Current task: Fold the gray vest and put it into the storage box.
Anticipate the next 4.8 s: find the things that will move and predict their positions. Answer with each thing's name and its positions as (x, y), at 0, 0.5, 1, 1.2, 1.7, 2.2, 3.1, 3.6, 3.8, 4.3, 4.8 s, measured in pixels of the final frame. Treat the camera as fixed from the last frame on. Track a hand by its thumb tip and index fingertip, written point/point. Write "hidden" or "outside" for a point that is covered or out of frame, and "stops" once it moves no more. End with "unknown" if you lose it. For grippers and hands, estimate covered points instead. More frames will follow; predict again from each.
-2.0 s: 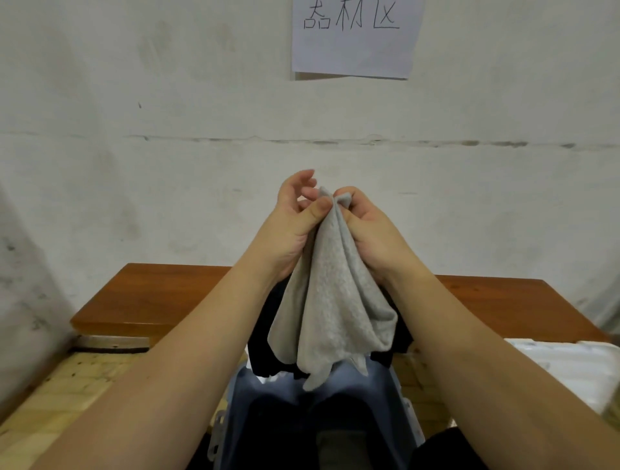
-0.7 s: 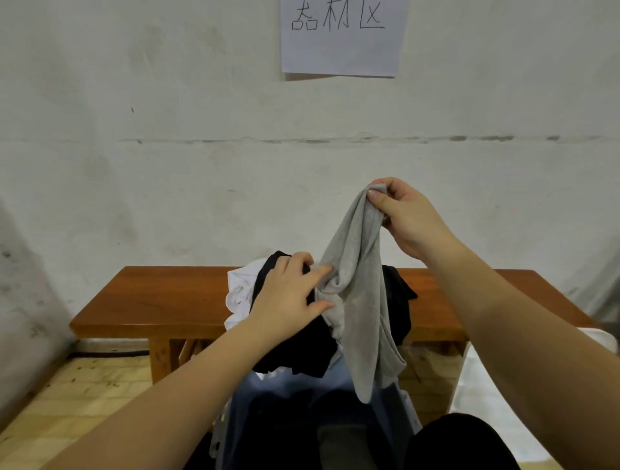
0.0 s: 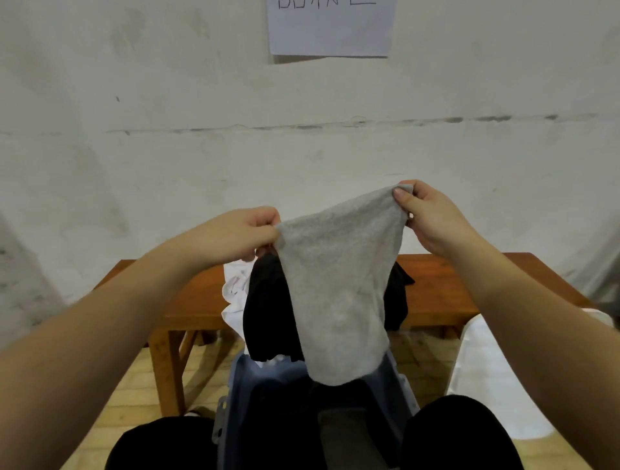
gray vest: (339, 281) (309, 273) (293, 269) (293, 259) (295, 261) (288, 291) (290, 298) (313, 282) (324, 283) (315, 368) (297, 407)
left hand: (277, 238)/(272, 242) (241, 213)/(253, 198) (225, 216)/(238, 218) (229, 202)/(241, 201) (249, 214)/(259, 217) (247, 323)/(257, 316) (266, 312)/(267, 309) (295, 266)/(302, 268) (299, 264)/(308, 269) (280, 365)/(284, 373) (270, 407)/(264, 408)
right hand: (393, 189)/(388, 192) (358, 199)/(359, 192) (343, 202)/(339, 203) (336, 184)/(332, 186) (329, 209)/(326, 209) (331, 325)/(323, 318) (322, 320)/(319, 313) (334, 301)/(317, 316) (336, 298)/(317, 305) (352, 371)/(347, 377) (327, 411)/(330, 419)

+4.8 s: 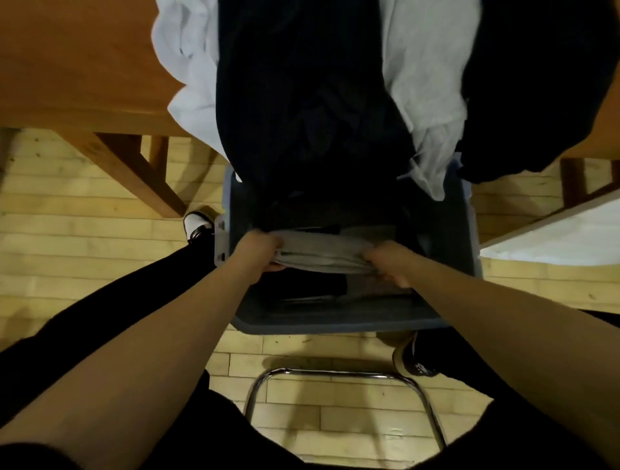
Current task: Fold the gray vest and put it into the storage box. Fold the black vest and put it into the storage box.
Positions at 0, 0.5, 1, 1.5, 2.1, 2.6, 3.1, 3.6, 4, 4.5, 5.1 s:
gray vest: (322, 252) (296, 259) (297, 259) (301, 277) stops
black vest: (538, 82) (538, 82) (538, 82) (538, 82) (538, 82) (554, 42) outside outside hidden hidden (475, 215)
left hand: (285, 245)/(276, 240) (265, 286)/(257, 291) (271, 287)/(261, 276) (342, 250)/(341, 254) (509, 190)/(511, 95) (518, 130)/(506, 106) outside unknown
right hand: (362, 256)/(363, 261) (333, 277)/(334, 281) (338, 280)/(344, 276) (388, 268)/(386, 272) (519, 175)/(545, 103) (567, 128)/(554, 95) (596, 101)/(592, 61) unknown

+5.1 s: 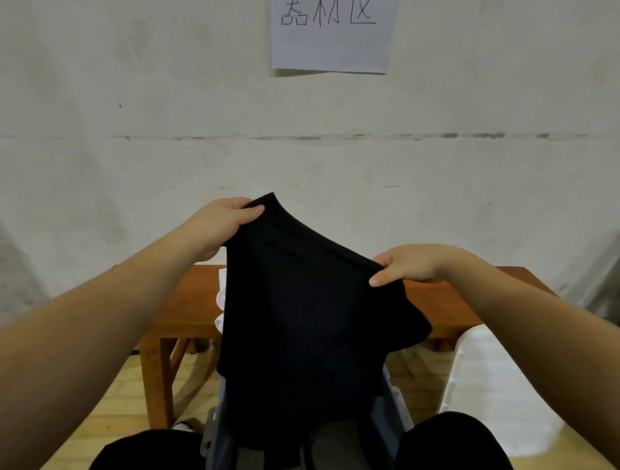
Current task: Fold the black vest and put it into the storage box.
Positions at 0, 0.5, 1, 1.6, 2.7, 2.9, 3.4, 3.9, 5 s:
black vest: (305, 320) (302, 301) (307, 306) (327, 289) (308, 287) (316, 291) (309, 314) (281, 300) (311, 326)
left hand: (263, 206)/(271, 211) (246, 210)/(252, 214) (252, 220)/(260, 222) (280, 266)/(273, 265) (255, 155)/(240, 142) (269, 156)/(275, 154) (304, 179)/(313, 179) (272, 170)/(280, 170) (297, 197)/(303, 201)
right hand: (368, 284)/(365, 284) (399, 275)/(402, 277) (367, 211)/(351, 193) (360, 169)/(339, 138) (382, 159)/(375, 158) (359, 154)/(356, 161) (329, 174)/(323, 182) (307, 314)/(307, 315) (308, 282)/(293, 282)

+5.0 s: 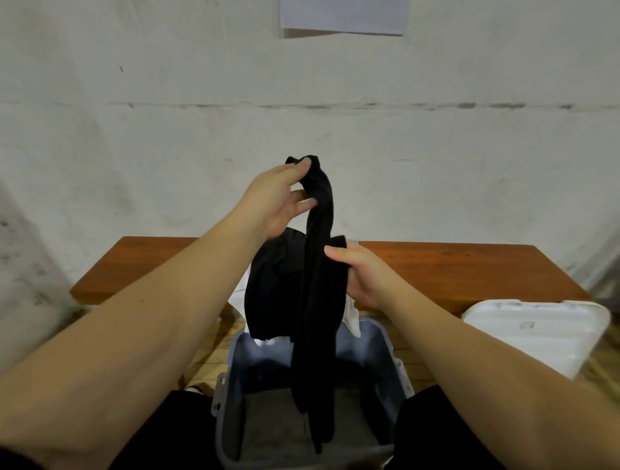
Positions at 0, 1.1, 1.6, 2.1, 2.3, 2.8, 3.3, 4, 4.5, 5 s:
black vest: (320, 296) (315, 300) (308, 293) (304, 301) (304, 303) (304, 281) (306, 258) (321, 270) (325, 271) (317, 280)
left hand: (309, 163)/(314, 169) (240, 227)/(249, 228) (196, 213)/(198, 218) (174, 226)/(187, 226) (174, 228)/(191, 225) (187, 223)/(178, 232) (171, 176)/(184, 175) (339, 156)/(338, 160) (333, 166)/(341, 166) (304, 195)/(309, 213)
right hand: (319, 251)/(303, 252) (390, 227)/(382, 229) (420, 227)/(418, 235) (432, 234)/(417, 231) (426, 241)/(414, 232) (431, 224)/(433, 237) (435, 189)/(421, 188) (324, 170)/(330, 159) (326, 180)/(318, 145) (324, 193)/(329, 186)

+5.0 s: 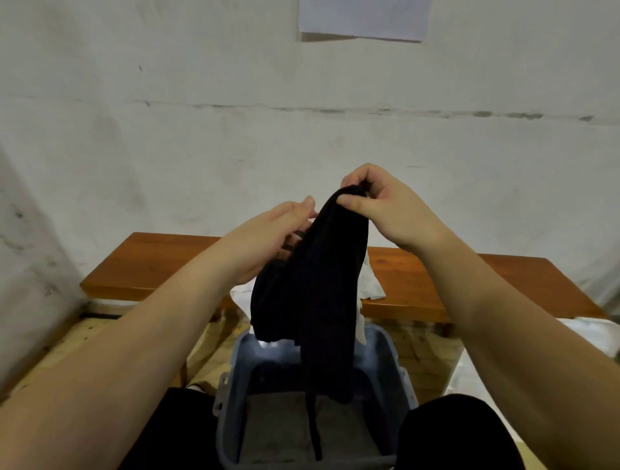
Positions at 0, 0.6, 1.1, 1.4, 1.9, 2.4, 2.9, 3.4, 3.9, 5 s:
black vest: (327, 286) (328, 276) (335, 259) (352, 245) (374, 241) (367, 263) (360, 285) (356, 290) (363, 295) (358, 393)
left hand: (319, 199)/(322, 218) (272, 210)/(273, 211) (285, 183)/(286, 181) (303, 175)/(304, 172) (341, 169)/(342, 168) (343, 209)/(345, 206) (333, 292)/(339, 287) (331, 289)/(311, 288) (331, 299)/(330, 304) (322, 385)/(327, 387)
right hand: (338, 199)/(344, 191) (389, 208)/(400, 203) (410, 211)/(416, 216) (431, 192)/(431, 193) (433, 184)/(429, 184) (418, 214)/(413, 223) (398, 307)/(406, 304) (387, 299)/(385, 313) (390, 304)/(386, 304) (386, 384)/(386, 388)

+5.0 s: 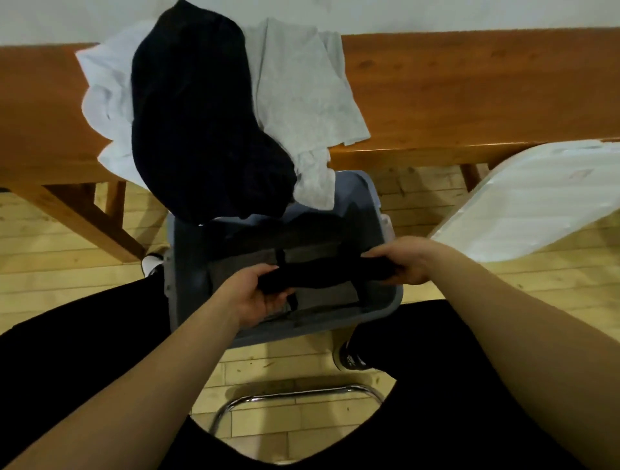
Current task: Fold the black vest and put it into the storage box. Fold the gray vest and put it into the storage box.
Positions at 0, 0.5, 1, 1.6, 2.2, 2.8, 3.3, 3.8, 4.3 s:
black vest: (327, 272) (312, 253) (317, 268) stops
gray vest: (305, 102) (305, 102) (305, 102) (305, 102) (305, 102) (301, 97) (301, 74) (322, 21) outside
left hand: (279, 271)/(285, 272) (286, 255)/(287, 254) (294, 301)/(289, 304) (282, 282)/(284, 289) (298, 168)/(297, 150) (278, 142)/(279, 137) outside outside unknown
right hand: (363, 259)/(364, 261) (351, 252)/(355, 249) (355, 281)/(355, 281) (328, 268)/(332, 278) (333, 155)/(326, 129) (326, 150)/(325, 129) outside outside outside

